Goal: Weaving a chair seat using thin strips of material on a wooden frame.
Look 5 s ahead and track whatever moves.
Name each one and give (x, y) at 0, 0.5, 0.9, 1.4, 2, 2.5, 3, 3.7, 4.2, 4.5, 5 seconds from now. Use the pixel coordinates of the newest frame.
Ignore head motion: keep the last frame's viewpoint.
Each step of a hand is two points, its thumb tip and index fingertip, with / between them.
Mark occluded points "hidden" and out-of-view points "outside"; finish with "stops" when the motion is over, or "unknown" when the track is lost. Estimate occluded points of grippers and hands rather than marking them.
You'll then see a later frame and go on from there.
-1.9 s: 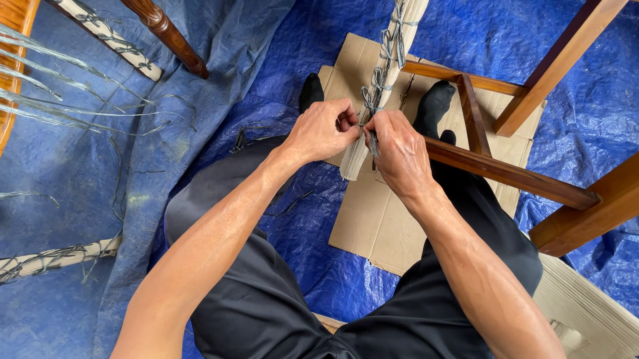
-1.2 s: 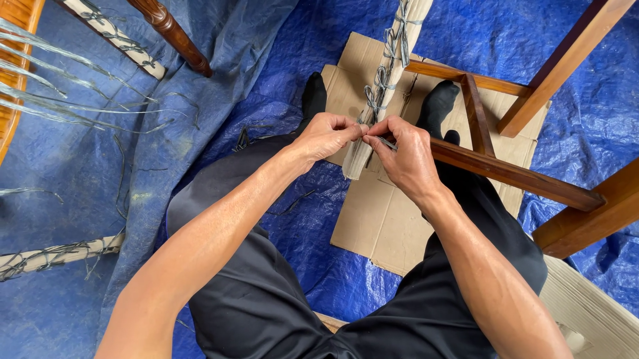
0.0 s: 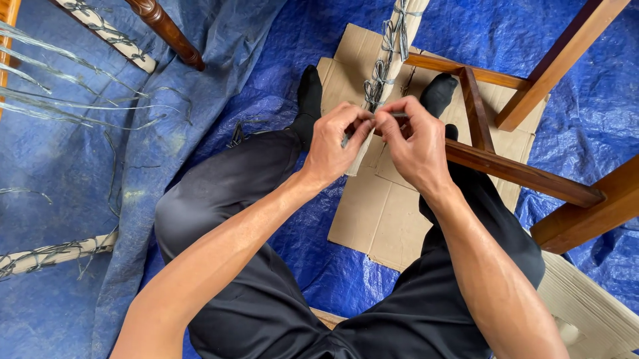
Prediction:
gray plastic tying strip: (373, 118) (364, 116) (365, 114) (361, 118) (363, 118) (368, 113) (368, 118) (366, 115) (352, 144) stops
left hand: (371, 123)/(372, 119) (364, 112)/(357, 115) (355, 112)/(353, 106) (363, 131)/(355, 130) (360, 125)/(364, 113) (364, 115)/(360, 113) (364, 110)/(366, 115) (352, 103)/(350, 103) outside unknown
right hand: (377, 117)/(383, 116) (367, 126)/(368, 117) (372, 119)/(378, 119) (366, 117)/(368, 110) (368, 122)/(368, 117) (373, 118)/(375, 113) (369, 121)/(374, 118) (399, 109)/(406, 104) (404, 138)/(406, 137) (388, 192)/(389, 189) (386, 233)/(387, 230)

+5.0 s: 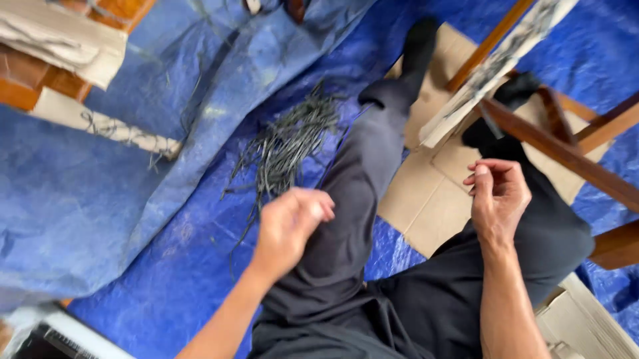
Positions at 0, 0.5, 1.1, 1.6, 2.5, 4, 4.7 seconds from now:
gray plastic tying strip: hidden hidden hidden hidden (284, 127) (409, 202) (455, 145)
gray plastic tying strip with split end: hidden hidden hidden hidden (317, 95) (446, 174) (488, 132)
left hand: (322, 212)/(328, 211) (307, 158)/(306, 152) (301, 141)/(299, 145) (302, 161)/(296, 155) (285, 111)/(292, 125) (394, 205)/(390, 202) (421, 113)/(419, 115)
right hand: (482, 164)/(481, 164) (438, 154)/(438, 154) (427, 151)/(427, 149) (429, 156)/(429, 154) (432, 159)/(432, 158) (422, 186)/(409, 192) (457, 151)/(448, 150)

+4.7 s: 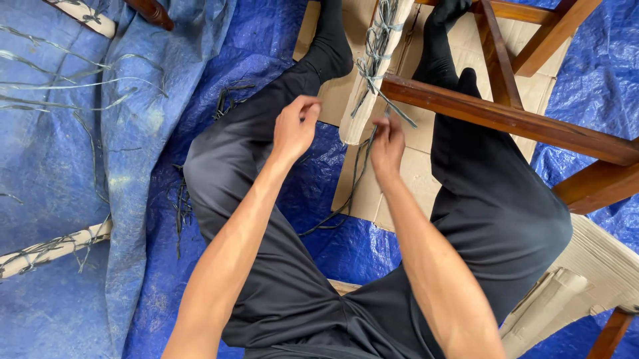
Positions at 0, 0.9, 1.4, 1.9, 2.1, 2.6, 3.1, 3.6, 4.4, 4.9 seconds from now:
gray plastic tying strip: (383, 116) (352, 88) (354, 95) (355, 119) (358, 117) (363, 103) (362, 99) (359, 102) (364, 96) (363, 94)
left hand: (318, 106)/(320, 105) (338, 93)/(338, 87) (335, 104)/(333, 95) (348, 128)/(346, 118) (359, 129)/(355, 121) (361, 106)/(362, 100) (361, 90)/(352, 92) (350, 94)/(353, 104) (328, 69)/(333, 76) (347, 81)/(342, 76)
right hand: (387, 123)/(378, 123) (383, 117)/(388, 120) (375, 111)/(386, 112) (359, 109)/(365, 106) (358, 105)/(370, 100) (361, 110)/(356, 99) (364, 109)/(366, 102) (364, 111)/(368, 108) (395, 106)/(394, 112) (375, 103)/(378, 104)

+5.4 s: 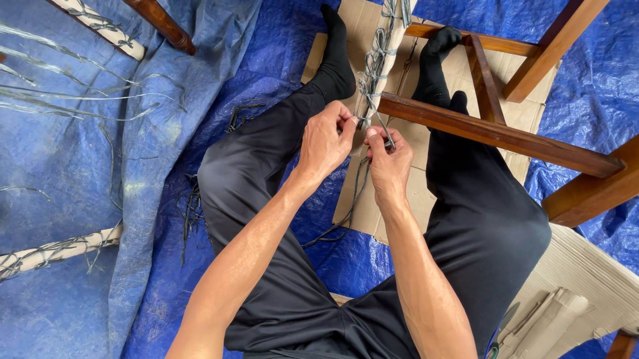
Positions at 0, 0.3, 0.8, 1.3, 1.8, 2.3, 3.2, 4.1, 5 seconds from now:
gray plastic tying strip with split end: (355, 194) (355, 194) (355, 194) (355, 194) (355, 194) (355, 194) (355, 194) (359, 192) (370, 127)
left hand: (354, 118)/(347, 120) (355, 117)/(355, 122) (357, 120)/(359, 128) (353, 121)/(352, 128) (355, 124)/(348, 128) (358, 127)/(356, 122) (349, 117)/(346, 111) (330, 171)/(329, 166) (345, 103)/(358, 103)
right hand: (370, 131)/(368, 131) (363, 134)/(357, 134) (355, 134)/(354, 142) (359, 130)/(354, 135) (371, 124)/(360, 132) (370, 123)/(363, 131) (387, 144)/(381, 147) (360, 195)/(363, 197) (378, 133)/(377, 127)

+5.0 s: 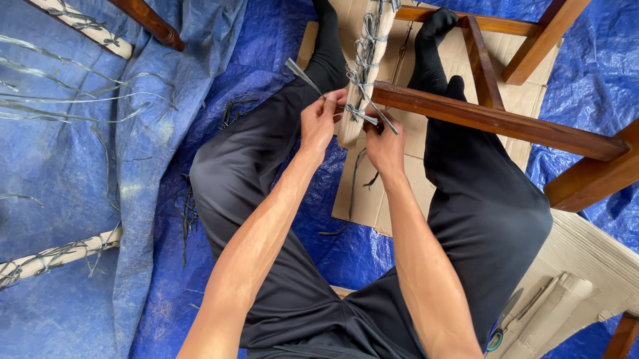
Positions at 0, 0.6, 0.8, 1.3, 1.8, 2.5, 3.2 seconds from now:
gray plastic tying strip with split end: (349, 118) (347, 141) (349, 143) (346, 142) (335, 134) (334, 138) (340, 136)
left hand: (334, 94)/(348, 93) (336, 131)/(334, 122) (336, 136)/(334, 127) (340, 147)/(337, 136) (351, 149)/(346, 141) (332, 118)/(328, 115) (342, 135)/(334, 130)
right hand: (370, 123)/(368, 116) (366, 143)/(363, 131) (365, 142)/(362, 127) (349, 137)/(352, 131) (347, 144)/(339, 120) (343, 133)/(338, 128) (348, 136)/(350, 129)

